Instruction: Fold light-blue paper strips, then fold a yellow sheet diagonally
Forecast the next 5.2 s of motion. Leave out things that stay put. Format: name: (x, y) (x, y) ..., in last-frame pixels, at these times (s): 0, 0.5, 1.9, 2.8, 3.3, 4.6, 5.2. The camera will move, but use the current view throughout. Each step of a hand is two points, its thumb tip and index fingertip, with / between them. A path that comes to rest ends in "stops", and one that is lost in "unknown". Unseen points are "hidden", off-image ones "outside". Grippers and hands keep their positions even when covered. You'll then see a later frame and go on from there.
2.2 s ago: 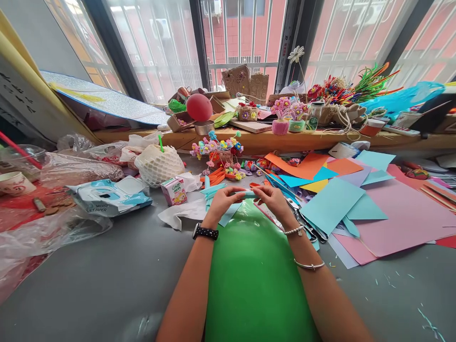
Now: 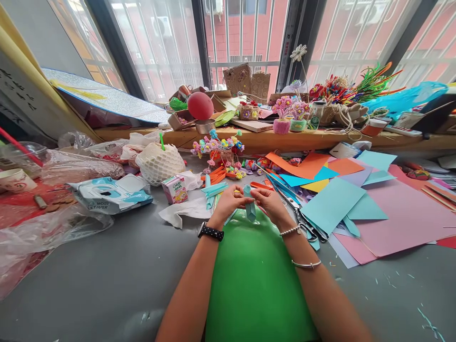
folded light-blue paper strip: (249, 202) (249, 202) (242, 193) (243, 194) (249, 201) (248, 200) (248, 192)
left hand: (256, 200)/(243, 194) (256, 200)/(244, 193) (246, 192)/(237, 186) (246, 191)/(236, 185) (255, 199)/(246, 191) (255, 200)/(252, 196) (247, 193)/(245, 192)

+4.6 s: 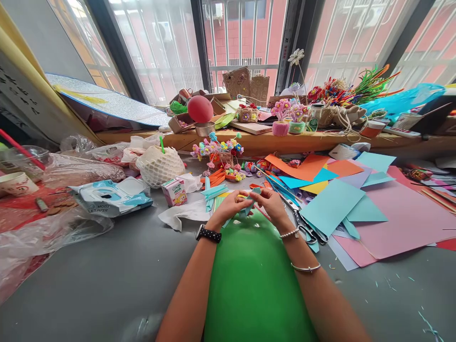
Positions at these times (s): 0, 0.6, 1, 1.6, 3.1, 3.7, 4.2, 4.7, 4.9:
folded light-blue paper strip: (247, 202) (248, 195) (248, 195) (247, 196) (241, 191) (238, 190) (236, 191) (234, 191) (219, 184)
left hand: (255, 202)/(251, 198) (246, 195)/(245, 195) (242, 199)/(247, 193) (246, 196)/(246, 195) (247, 192)/(243, 196) (246, 192)/(242, 198) (249, 196)/(244, 200) (242, 189)/(240, 197) (230, 184)/(230, 191)
right hand: (251, 194)/(256, 201) (255, 193)/(255, 196) (255, 197)/(252, 193) (254, 197)/(251, 196) (250, 196)/(248, 198) (250, 196)/(249, 201) (246, 198)/(247, 205) (246, 198)/(248, 204) (251, 196)/(252, 202)

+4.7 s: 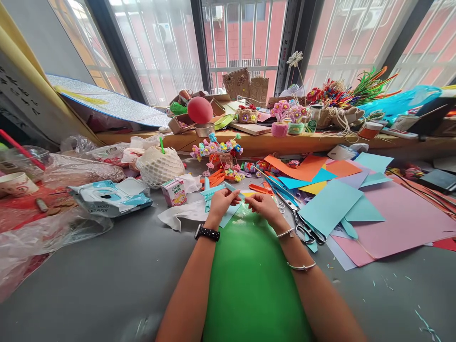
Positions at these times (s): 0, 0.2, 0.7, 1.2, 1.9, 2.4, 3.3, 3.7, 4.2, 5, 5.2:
folded light-blue paper strip: (234, 191) (218, 185) (207, 183) (208, 183) (211, 187) (213, 188) hidden hidden hidden hidden hidden
small light-blue paper rectangle: (229, 215) (229, 215) (229, 215) (229, 215) (227, 216) (225, 213) (240, 189) (243, 192) stops
left hand: (242, 190)/(239, 197) (230, 185)/(229, 192) (212, 181)/(212, 188) (211, 183)/(214, 189) (206, 178)/(213, 186) (211, 179)/(217, 185) (238, 189)/(237, 190) (242, 192)/(241, 192) (247, 191)/(248, 195) (245, 193)/(244, 193) (241, 187)/(240, 192)
right hand: (245, 198)/(247, 204) (250, 196)/(251, 202) (254, 193)/(254, 200) (235, 223)/(231, 205) (237, 220)/(236, 214) (237, 221)/(239, 215) (250, 194)/(248, 196) (252, 191)/(248, 194) (246, 197)/(247, 195) (248, 193)/(245, 196) (248, 193)/(246, 198)

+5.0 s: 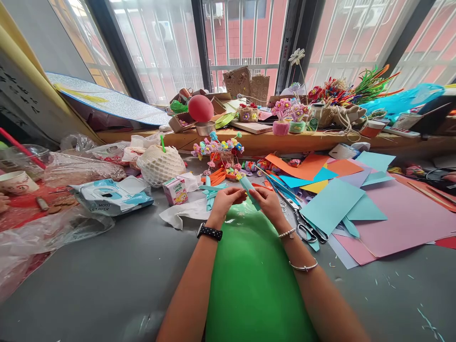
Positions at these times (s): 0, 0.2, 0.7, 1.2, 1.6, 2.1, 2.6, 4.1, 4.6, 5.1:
small light-blue paper rectangle: (249, 191) (249, 192) (244, 191) (254, 206) (255, 206) (257, 207) (258, 207) (247, 197) (247, 193) (246, 193)
left hand: (247, 191)/(245, 192) (243, 185)/(242, 191) (247, 191)/(244, 197) (253, 196)/(251, 201) (254, 198)/(251, 203) (256, 199)/(253, 203) (256, 199)/(254, 205) (244, 190)/(244, 195) stops

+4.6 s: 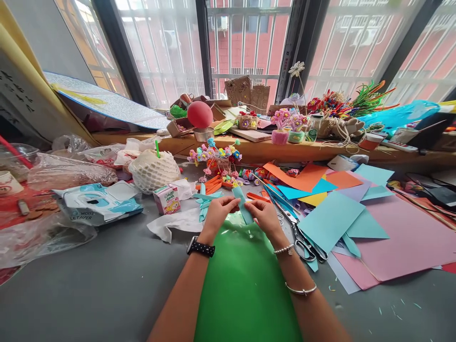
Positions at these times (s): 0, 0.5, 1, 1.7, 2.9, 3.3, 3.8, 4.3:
small light-blue paper rectangle: (242, 204) (242, 203) (242, 203) (232, 202) (241, 201) (242, 201) (245, 201) (245, 197)
left hand: (241, 201)/(240, 203) (242, 202)/(240, 204) (243, 204)/(241, 205) (237, 197)/(234, 199) (241, 205)/(242, 205) (236, 203)/(237, 204) (231, 201)/(232, 202) (240, 200)/(240, 201)
right hand: (245, 204)/(245, 209) (244, 205)/(243, 209) (247, 203)/(246, 205) (244, 207)/(243, 208) (246, 205)/(243, 205) (252, 201)/(249, 201) (259, 199)/(256, 200) (252, 201)/(249, 202)

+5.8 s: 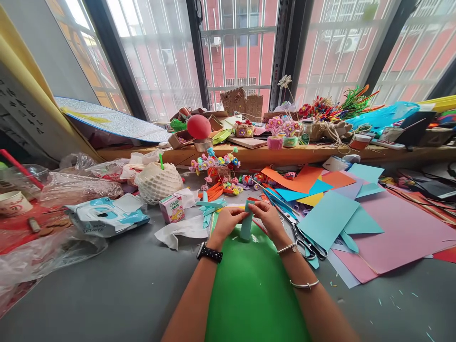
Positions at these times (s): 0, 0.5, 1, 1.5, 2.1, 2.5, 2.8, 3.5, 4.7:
left hand: (251, 213)/(250, 216) (253, 214)/(251, 217) (253, 214)/(251, 220) (252, 213)/(251, 219) (251, 213)/(251, 218) (250, 210)/(249, 212) (247, 208)/(245, 209) (252, 212)/(249, 215) (245, 208)/(242, 212)

